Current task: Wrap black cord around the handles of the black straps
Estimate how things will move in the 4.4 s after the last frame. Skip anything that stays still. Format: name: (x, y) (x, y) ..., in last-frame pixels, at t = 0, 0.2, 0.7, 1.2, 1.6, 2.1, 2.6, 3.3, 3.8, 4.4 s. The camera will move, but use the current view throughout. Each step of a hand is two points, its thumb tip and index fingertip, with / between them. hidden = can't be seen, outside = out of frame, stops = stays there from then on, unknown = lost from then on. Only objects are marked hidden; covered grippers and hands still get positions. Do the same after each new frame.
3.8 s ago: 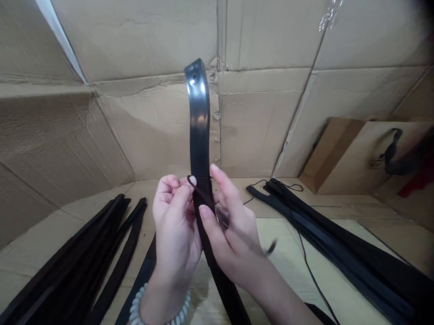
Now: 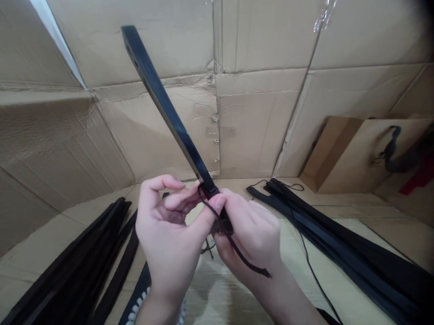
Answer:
curved glossy black strap: (210, 190) (214, 192) (217, 194) (215, 184) (208, 186) (218, 199) (214, 188) (213, 189) (214, 198) (209, 194)
dark wrapping cord: (218, 217) (215, 228) (184, 203) (190, 198) (187, 198) (186, 192) (207, 196) (198, 186) (204, 198) (207, 195)
tape-wrapped metal blade: (227, 227) (234, 224) (231, 218) (228, 214) (221, 214) (241, 222) (236, 224) (230, 226) (228, 227) (227, 229)
left hand: (220, 196)/(183, 189) (221, 196)/(180, 193) (208, 189)/(175, 187) (215, 190)/(175, 192) (209, 189)/(171, 188) (207, 192)/(180, 185) (221, 194)/(179, 189) (202, 191)/(162, 200) (196, 190)/(169, 183) (199, 191)/(184, 189)
right hand: (214, 209)/(211, 205) (212, 209)/(211, 202) (200, 219)/(196, 221) (217, 204)/(219, 213) (223, 204)/(221, 206) (201, 234)/(207, 237) (221, 206)/(222, 213) (201, 222)/(196, 208) (201, 234)/(185, 211) (201, 226)/(203, 225)

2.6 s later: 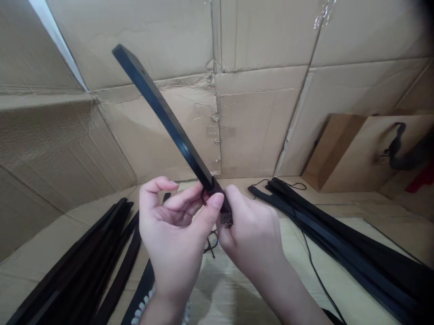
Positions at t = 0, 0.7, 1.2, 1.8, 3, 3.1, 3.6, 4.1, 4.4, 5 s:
curved glossy black strap: (214, 188) (212, 189) (213, 199) (208, 194) (200, 206) (194, 212) (194, 221) (194, 234) (194, 229) (194, 221)
dark wrapping cord: (206, 196) (197, 186) (203, 198) (206, 195) (189, 205) (185, 213) (170, 222) (163, 232) (190, 220) (183, 219)
tape-wrapped metal blade: (236, 224) (230, 226) (228, 227) (227, 229) hidden hidden hidden (233, 252) (230, 250) (226, 253)
left hand: (220, 194)/(177, 190) (201, 191)/(161, 200) (195, 190)/(168, 183) (198, 192)/(183, 190) (184, 199)/(190, 217) (176, 205)/(183, 226) (149, 199)/(182, 223) (169, 225)/(184, 238) (172, 217)/(160, 263) (156, 203)/(172, 234)
right hand: (221, 206)/(222, 212) (201, 222)/(196, 208) (200, 234)/(185, 211) (201, 226)/(203, 225) (190, 245)/(179, 230) (182, 258)/(164, 227) unknown

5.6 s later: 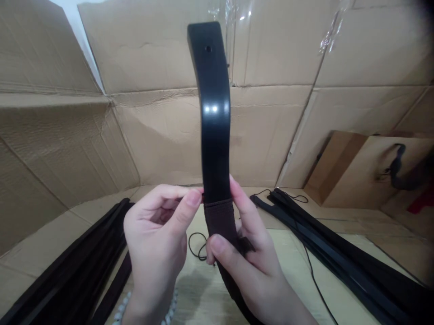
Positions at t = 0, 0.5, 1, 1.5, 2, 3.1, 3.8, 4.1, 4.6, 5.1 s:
curved glossy black strap: (219, 209) (222, 207) (226, 205) (227, 206) (223, 207) (239, 216) (243, 219) (250, 221) (263, 225) (261, 221)
dark wrapping cord: (209, 204) (214, 202) (216, 202) (219, 201) (219, 203) (231, 236) (233, 240) (241, 241) (256, 241) (253, 237)
tape-wrapped metal blade: (245, 246) (250, 238) (252, 243) (253, 244) hidden hidden (297, 214) (305, 207) (310, 188) (294, 184)
left hand: (199, 193)/(199, 196) (202, 200)/(204, 206) (207, 203)/(210, 205) (207, 202)/(209, 197) (214, 195)/(205, 185) (241, 207)/(244, 202) (245, 208)/(253, 201) (254, 214)/(262, 205) (263, 219)/(272, 208) (260, 216)/(269, 207)
right hand: (208, 242)/(226, 176) (210, 240)/(231, 178) (213, 239)/(234, 178) (215, 235)/(236, 177) (213, 239)/(231, 180) unknown

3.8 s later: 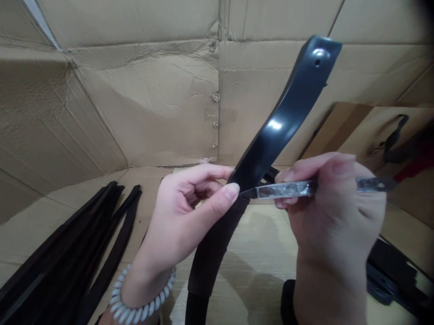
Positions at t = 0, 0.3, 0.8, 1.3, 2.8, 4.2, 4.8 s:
curved glossy black strap: (239, 199) (248, 200) (263, 204) (260, 199) (254, 199) (266, 199) (257, 195)
dark wrapping cord: (225, 226) (235, 225) (253, 224) (251, 219) (245, 218) (255, 215) (247, 214)
tape-wrapped metal blade: (313, 189) (323, 179) (332, 154) (307, 151) (331, 161) hidden (359, 155)
left hand: (241, 185)/(253, 176) (252, 192)/(264, 180) (262, 196)/(276, 183) (259, 193)/(271, 182) (258, 189)/(258, 192) (260, 182)/(270, 184) (257, 178)/(254, 181)
right hand: (332, 154)/(291, 182) (299, 150)/(310, 173) (306, 146)/(356, 126) (288, 154)/(341, 114) unknown

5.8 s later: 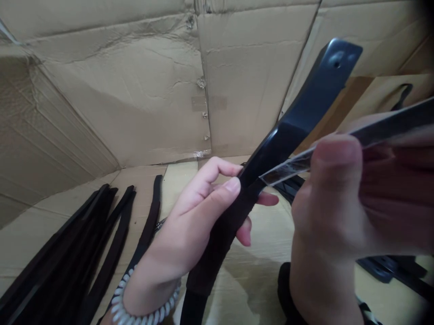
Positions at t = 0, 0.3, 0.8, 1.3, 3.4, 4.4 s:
curved glossy black strap: (245, 194) (245, 194) (237, 190) (239, 190) (238, 192) (236, 193)
dark wrapping cord: (233, 218) (232, 218) (227, 214) (229, 213) (228, 212) (225, 213)
tape-wrapped metal blade: (353, 143) (329, 140) (294, 137) (308, 129) (295, 132) (276, 134)
left hand: (241, 179)/(247, 185) (240, 180)/(248, 184) (233, 177)/(245, 178) (236, 176)/(250, 180) (233, 176)/(242, 189) (231, 175)/(240, 187)

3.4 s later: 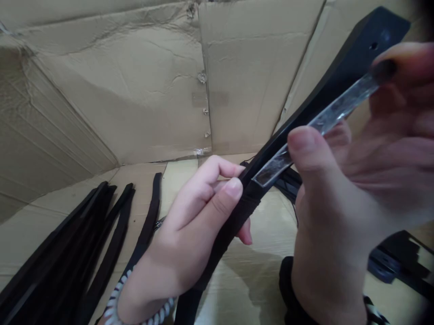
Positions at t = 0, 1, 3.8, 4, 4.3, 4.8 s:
dark wrapping cord: (237, 217) (234, 218) (228, 219) (229, 219) (228, 218) (232, 216)
tape-wrapped metal blade: (320, 126) (297, 128) hidden hidden hidden (349, 129)
left hand: (244, 177)/(253, 191) (241, 175)/(250, 189) (241, 176)/(239, 181) (239, 174)/(237, 179) (238, 176)/(236, 182) (242, 175)/(237, 177)

